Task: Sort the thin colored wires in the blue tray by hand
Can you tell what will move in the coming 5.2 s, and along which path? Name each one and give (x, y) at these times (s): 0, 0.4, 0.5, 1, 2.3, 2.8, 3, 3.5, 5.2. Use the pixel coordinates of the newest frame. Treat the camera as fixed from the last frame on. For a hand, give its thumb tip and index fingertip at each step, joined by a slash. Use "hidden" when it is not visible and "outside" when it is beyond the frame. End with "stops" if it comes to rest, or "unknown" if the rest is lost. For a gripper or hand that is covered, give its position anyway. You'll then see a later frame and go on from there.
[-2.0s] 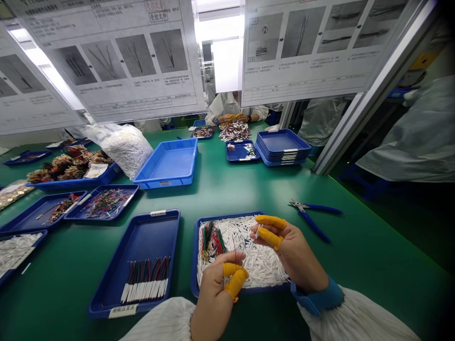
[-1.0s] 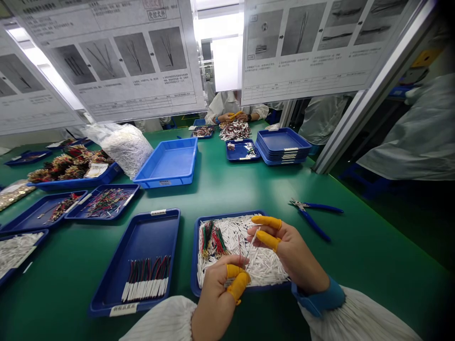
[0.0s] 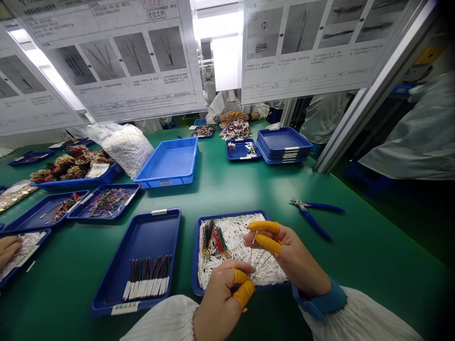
thin three-wire colored harness: (250, 262) (244, 260) (244, 260) (249, 270) (242, 262) (244, 261) (240, 261) (244, 268) (247, 274)
left hand: (247, 285)/(253, 286) (248, 274)/(256, 274) (247, 272)/(255, 272) (252, 279)/(255, 277) (247, 271)/(249, 269) (246, 274)/(245, 272) (247, 273)/(247, 279) (254, 281)/(253, 280) (246, 286)/(250, 279)
right hand: (255, 234)/(249, 229) (249, 244)/(243, 236) (248, 248)/(242, 243) (242, 263)/(237, 256) (238, 259)/(238, 257) (239, 255)/(242, 263) (238, 258)/(242, 265) (238, 270)/(239, 269) unknown

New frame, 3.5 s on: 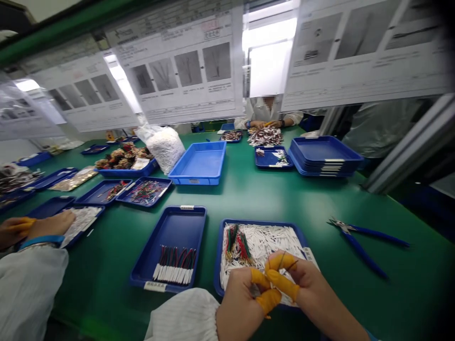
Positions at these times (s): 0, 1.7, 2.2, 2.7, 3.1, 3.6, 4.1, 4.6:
thin three-wire colored harness: (271, 278) (273, 286) (166, 273) (150, 272) (153, 269) (155, 265) (157, 261) (157, 261)
left hand: (282, 296)/(280, 294) (273, 298)/(276, 292) (168, 271)/(172, 272) (143, 277)/(147, 274) (148, 271)/(158, 259) (200, 275)/(211, 265) (250, 278)/(254, 290) (267, 282)/(274, 278)

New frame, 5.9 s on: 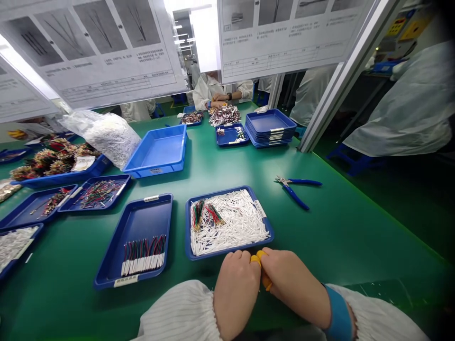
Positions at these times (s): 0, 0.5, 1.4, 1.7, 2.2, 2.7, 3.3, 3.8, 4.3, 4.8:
thin three-wire colored harness: hidden hidden hidden hidden (237, 209) (234, 209) (228, 225) (228, 224) (237, 230) (240, 236)
left hand: (248, 269)/(253, 277) (230, 248)/(238, 250) (235, 251)/(246, 252) (244, 258)/(248, 257) (245, 260)/(251, 256) (244, 253)/(248, 252) (230, 237)/(233, 242) (232, 234)/(233, 239) (237, 243)/(237, 248) (241, 245)/(238, 256)
right hand: (268, 265)/(262, 272) (263, 243)/(258, 249) (261, 231)/(253, 239) (246, 212)/(237, 213) (240, 211)/(232, 209) (235, 211)/(233, 205) (227, 229)/(229, 231) (237, 213)/(237, 215) (237, 214)/(236, 211) (235, 217)/(236, 220)

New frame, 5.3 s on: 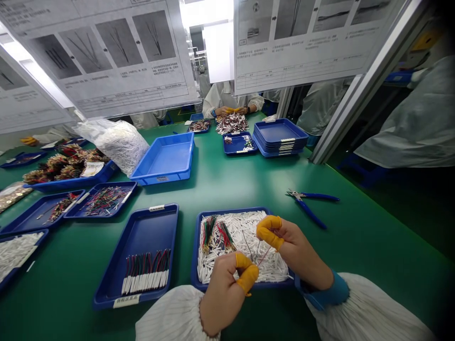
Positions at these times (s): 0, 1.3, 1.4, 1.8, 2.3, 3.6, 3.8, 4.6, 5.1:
thin three-wire colored harness: (255, 258) (244, 245) (245, 245) (243, 244) (242, 241) (242, 243) (243, 242) (252, 255) (249, 250)
left hand: (257, 268)/(254, 283) (246, 257)/(248, 267) (246, 258)/(248, 267) (244, 255)/(246, 262) (242, 256)/(246, 249) (243, 254)/(244, 241) (244, 254)/(246, 248) (253, 265)/(258, 269) (250, 262)/(255, 264)
right hand: (258, 232)/(259, 237) (255, 249)/(246, 250) (256, 249)/(248, 251) (256, 244)/(253, 249) (245, 249)/(246, 250) (251, 240)/(243, 227) (260, 228)/(257, 220) (264, 225)/(265, 218) (263, 225)/(260, 217)

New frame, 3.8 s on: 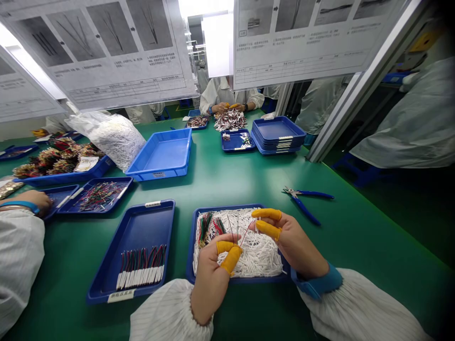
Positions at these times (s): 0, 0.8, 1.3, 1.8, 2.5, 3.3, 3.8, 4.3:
thin three-wire colored harness: (238, 238) (247, 251) (244, 245) (242, 244) (243, 243) (251, 256) (247, 252) (244, 248)
left hand: (239, 250)/(241, 244) (247, 261)/(253, 264) (245, 258)/(250, 259) (242, 254)/(245, 256) (242, 256)/(245, 256) (253, 269)/(253, 278) (247, 262)/(251, 268) (248, 258)/(252, 255)
right hand: (255, 224)/(253, 216) (260, 221)/(261, 214) (258, 221)/(256, 214) (265, 216)/(263, 209) (260, 223)/(257, 215) (260, 221)/(255, 215) (252, 239)/(247, 228) (246, 247)/(242, 246)

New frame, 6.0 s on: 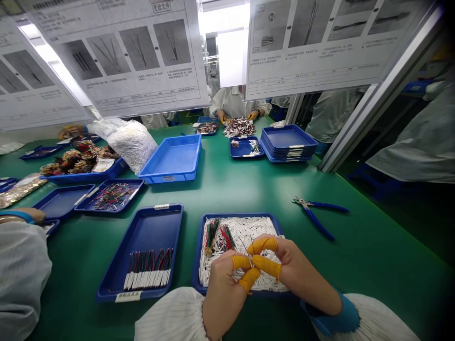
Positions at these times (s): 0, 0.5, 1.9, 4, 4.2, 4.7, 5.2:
thin three-wire colored harness: (251, 259) (249, 261) (253, 273) (115, 282) (118, 279) stops
thin three-wire colored harness: hidden hidden hidden hidden hidden (223, 239) (241, 231)
left hand: (258, 269)/(257, 274) (255, 270)/(253, 274) (260, 278)/(256, 271) (100, 296)/(118, 288) (107, 292)/(127, 277) (138, 271)/(153, 254) (232, 263)/(235, 255)
right hand: (251, 259)/(251, 260) (254, 262)/(253, 265) (263, 270)/(258, 270) (253, 253)/(250, 243) (243, 251)/(237, 244) (232, 244)/(229, 244) (240, 234)/(241, 217)

